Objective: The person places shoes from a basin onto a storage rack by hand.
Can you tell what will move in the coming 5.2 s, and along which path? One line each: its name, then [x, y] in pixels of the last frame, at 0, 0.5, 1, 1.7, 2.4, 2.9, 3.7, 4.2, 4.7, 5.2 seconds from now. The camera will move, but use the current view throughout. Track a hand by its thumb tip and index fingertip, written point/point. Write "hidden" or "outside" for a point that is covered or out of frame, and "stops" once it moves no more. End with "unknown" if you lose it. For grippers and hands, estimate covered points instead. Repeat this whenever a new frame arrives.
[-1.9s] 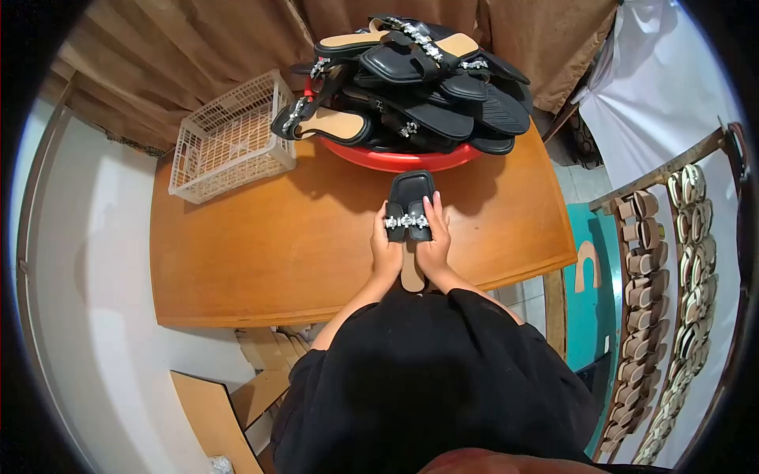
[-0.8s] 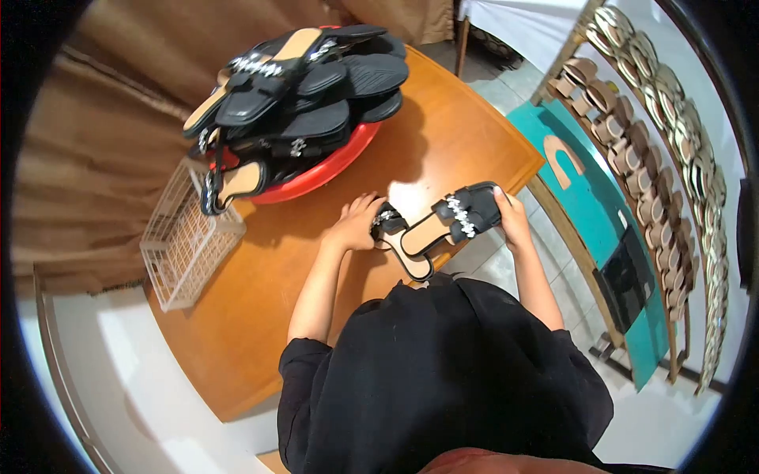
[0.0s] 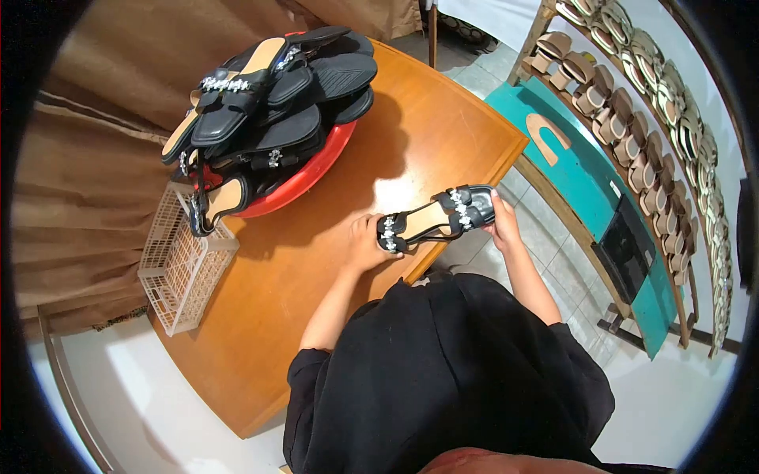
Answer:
black rhinestone slide sandal: [451, 213] [431, 224] [426, 219] [442, 212] [590, 254] [657, 313] [687, 287] [685, 283] [689, 277] [689, 277]
black rhinestone slide sandal: [406, 230] [403, 230] [401, 229] [419, 231] [578, 278] [647, 326] [687, 295] [684, 290] stops
left hand: [400, 255]/[383, 216] [407, 252]/[382, 215] [400, 256]/[382, 217] [425, 258]/[407, 235] [571, 283]/[562, 265] [640, 323]/[638, 310] [680, 296]/[678, 291] [674, 305]/[670, 297] [614, 350]/[613, 342] [520, 395]/[516, 389]
right hand: [495, 191]/[482, 198] [456, 213]/[459, 204] [452, 199]/[453, 190] [472, 250]/[468, 250] [580, 297]/[589, 278] [641, 339]/[647, 329] [685, 304]/[688, 295] [683, 300]/[683, 295] [659, 318]/[662, 311] [606, 323]/[605, 318]

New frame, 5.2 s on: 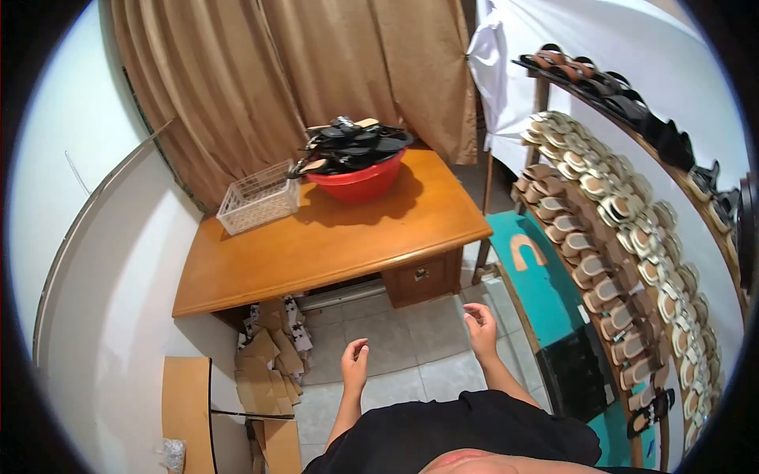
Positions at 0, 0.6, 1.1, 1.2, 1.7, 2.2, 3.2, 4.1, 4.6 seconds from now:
black rhinestone slide sandal: [325, 127] [325, 127] [325, 127] [325, 127] [330, 124] [334, 115] [404, 203] [401, 225] [392, 197]
black rhinestone slide sandal: [350, 129] [350, 129] [345, 125] [347, 129] [350, 125] [351, 122] [436, 180] [391, 180] [366, 197]
left hand: [365, 346]/[366, 340] [329, 246]/[330, 244] [309, 136]/[306, 131] [306, 131]/[301, 127] [323, 124]/[316, 135] [327, 125]/[321, 111] [392, 213]/[392, 216] [392, 237]/[396, 236] [361, 213]/[365, 207]
right hand: [465, 315]/[464, 308] [421, 205]/[421, 202] [352, 121]/[353, 116] [351, 125]/[354, 122] [360, 102]/[359, 98] [355, 124]/[359, 117] [457, 185]/[454, 178] [404, 184]/[403, 181] [361, 202]/[367, 199]

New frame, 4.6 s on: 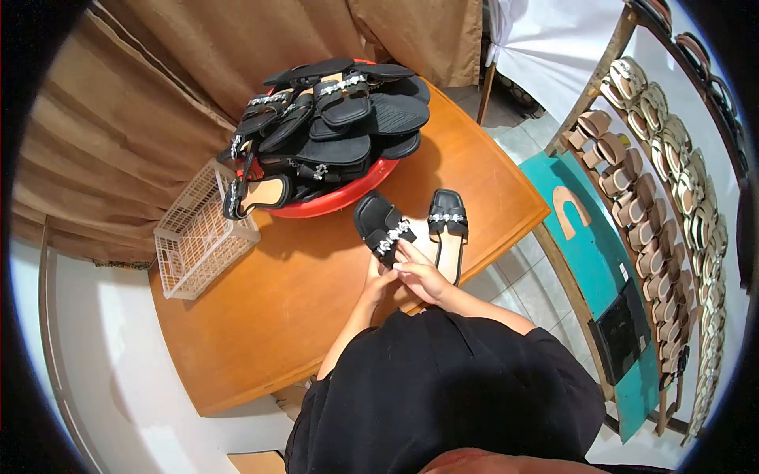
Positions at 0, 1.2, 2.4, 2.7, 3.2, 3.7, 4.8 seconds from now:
black rhinestone slide sandal: [447, 233] [456, 239] [399, 249] [387, 246] [385, 242] [393, 244] [446, 247]
black rhinestone slide sandal: [393, 237] [391, 260] [352, 274] [352, 274] [352, 274] [352, 274] [395, 272]
left hand: [396, 270]/[387, 240] [389, 268]/[369, 242] [384, 253]/[370, 219] [370, 240]/[356, 220] [381, 249]/[360, 213] [383, 239]/[358, 212] [393, 293]/[377, 262]
right hand: [400, 264]/[394, 236] [462, 228]/[473, 214] [402, 250]/[411, 206] [400, 246]/[396, 210] [394, 243]/[389, 214] [415, 233]/[414, 185] [485, 217]/[480, 215]

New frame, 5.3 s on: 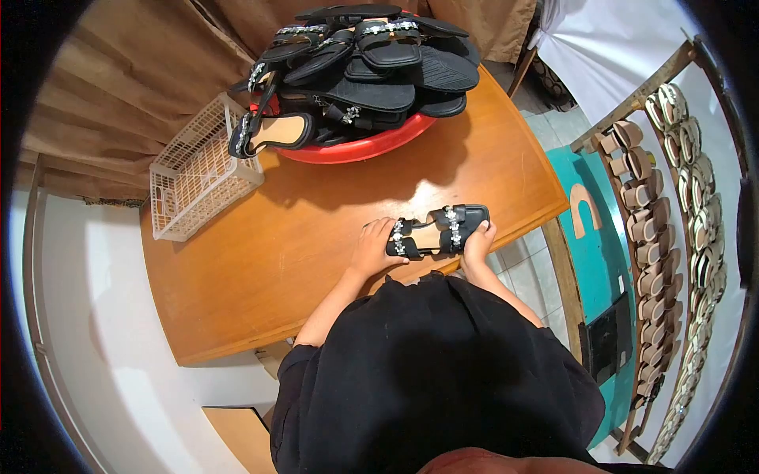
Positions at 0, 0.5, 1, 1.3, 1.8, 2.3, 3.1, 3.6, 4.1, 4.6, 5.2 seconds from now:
black rhinestone slide sandal: [448, 229] [436, 229] [432, 240] [441, 251] [593, 342] [620, 432] [645, 437] [645, 425] [646, 422] [653, 434] [653, 435]
black rhinestone slide sandal: [409, 238] [407, 236] [403, 257] [416, 269] [567, 355] [601, 434] [636, 438] [638, 427] [641, 424] [649, 436] [648, 439]
left hand: [406, 260]/[395, 220] [402, 262]/[393, 217] [402, 275]/[396, 245] [419, 282]/[418, 264] [562, 347]/[558, 330] [596, 429]/[599, 419] [632, 425]/[637, 420] [632, 414]/[644, 408] [633, 414]/[644, 407] [619, 415]/[627, 409] [576, 429]/[578, 425]
right hand: [484, 220]/[482, 218] [458, 230]/[475, 221] [442, 271]/[455, 260] [433, 279]/[432, 274] [551, 365]/[552, 347] [585, 438]/[592, 431] [629, 441]/[630, 438] [632, 429]/[635, 423] [635, 424]/[638, 417] [638, 434]/[647, 429] [635, 408]/[642, 401]

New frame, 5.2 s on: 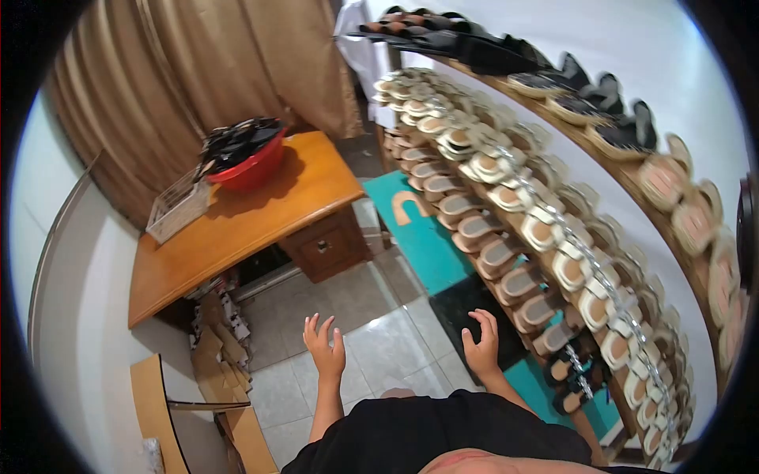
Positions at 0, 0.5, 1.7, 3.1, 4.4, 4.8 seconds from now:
black rhinestone slide sandal: hidden hidden [236, 125] [186, 224] [221, 215] [208, 196]
black rhinestone slide sandal: hidden hidden hidden hidden [222, 120] [233, 109]
left hand: [337, 331]/[333, 319] [270, 289]/[268, 280] [214, 196]/[213, 193] [189, 228]/[186, 226] [211, 215]/[208, 217] [207, 184]/[205, 182]
right hand: [468, 330]/[473, 314] [345, 250]/[344, 238] [234, 120]/[235, 115] [207, 142]/[201, 133] [233, 113]/[230, 110] [241, 88]/[243, 84]

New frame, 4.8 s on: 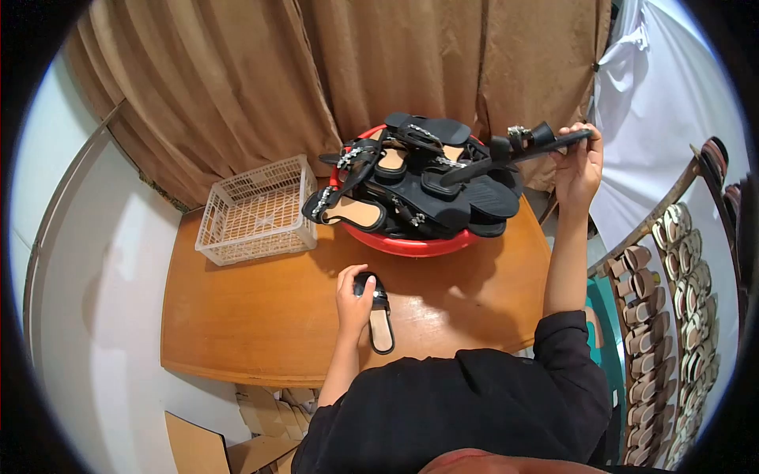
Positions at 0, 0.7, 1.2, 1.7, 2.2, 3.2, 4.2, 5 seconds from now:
black rhinestone slide sandal: [376, 312] [383, 313] [375, 311] [410, 304] [511, 315] [518, 312] [512, 312] [511, 309]
black rhinestone slide sandal: [512, 154] [488, 266] [319, 316] [346, 340] [441, 319] [463, 312] [463, 312] [456, 313]
left hand: [371, 279]/[366, 269] [466, 317]/[461, 296] [341, 355]/[326, 346] [357, 366]/[349, 362] [442, 344]/[436, 339] [512, 320]/[503, 297] [509, 313]/[501, 296] [451, 305]/[440, 284]
right hand: [582, 137]/[580, 124] [516, 200]/[499, 197] [383, 314]/[381, 295] [425, 303]/[420, 282] [523, 319]/[523, 297] [520, 309]/[532, 286] [519, 310]/[525, 287] [464, 308]/[471, 287]

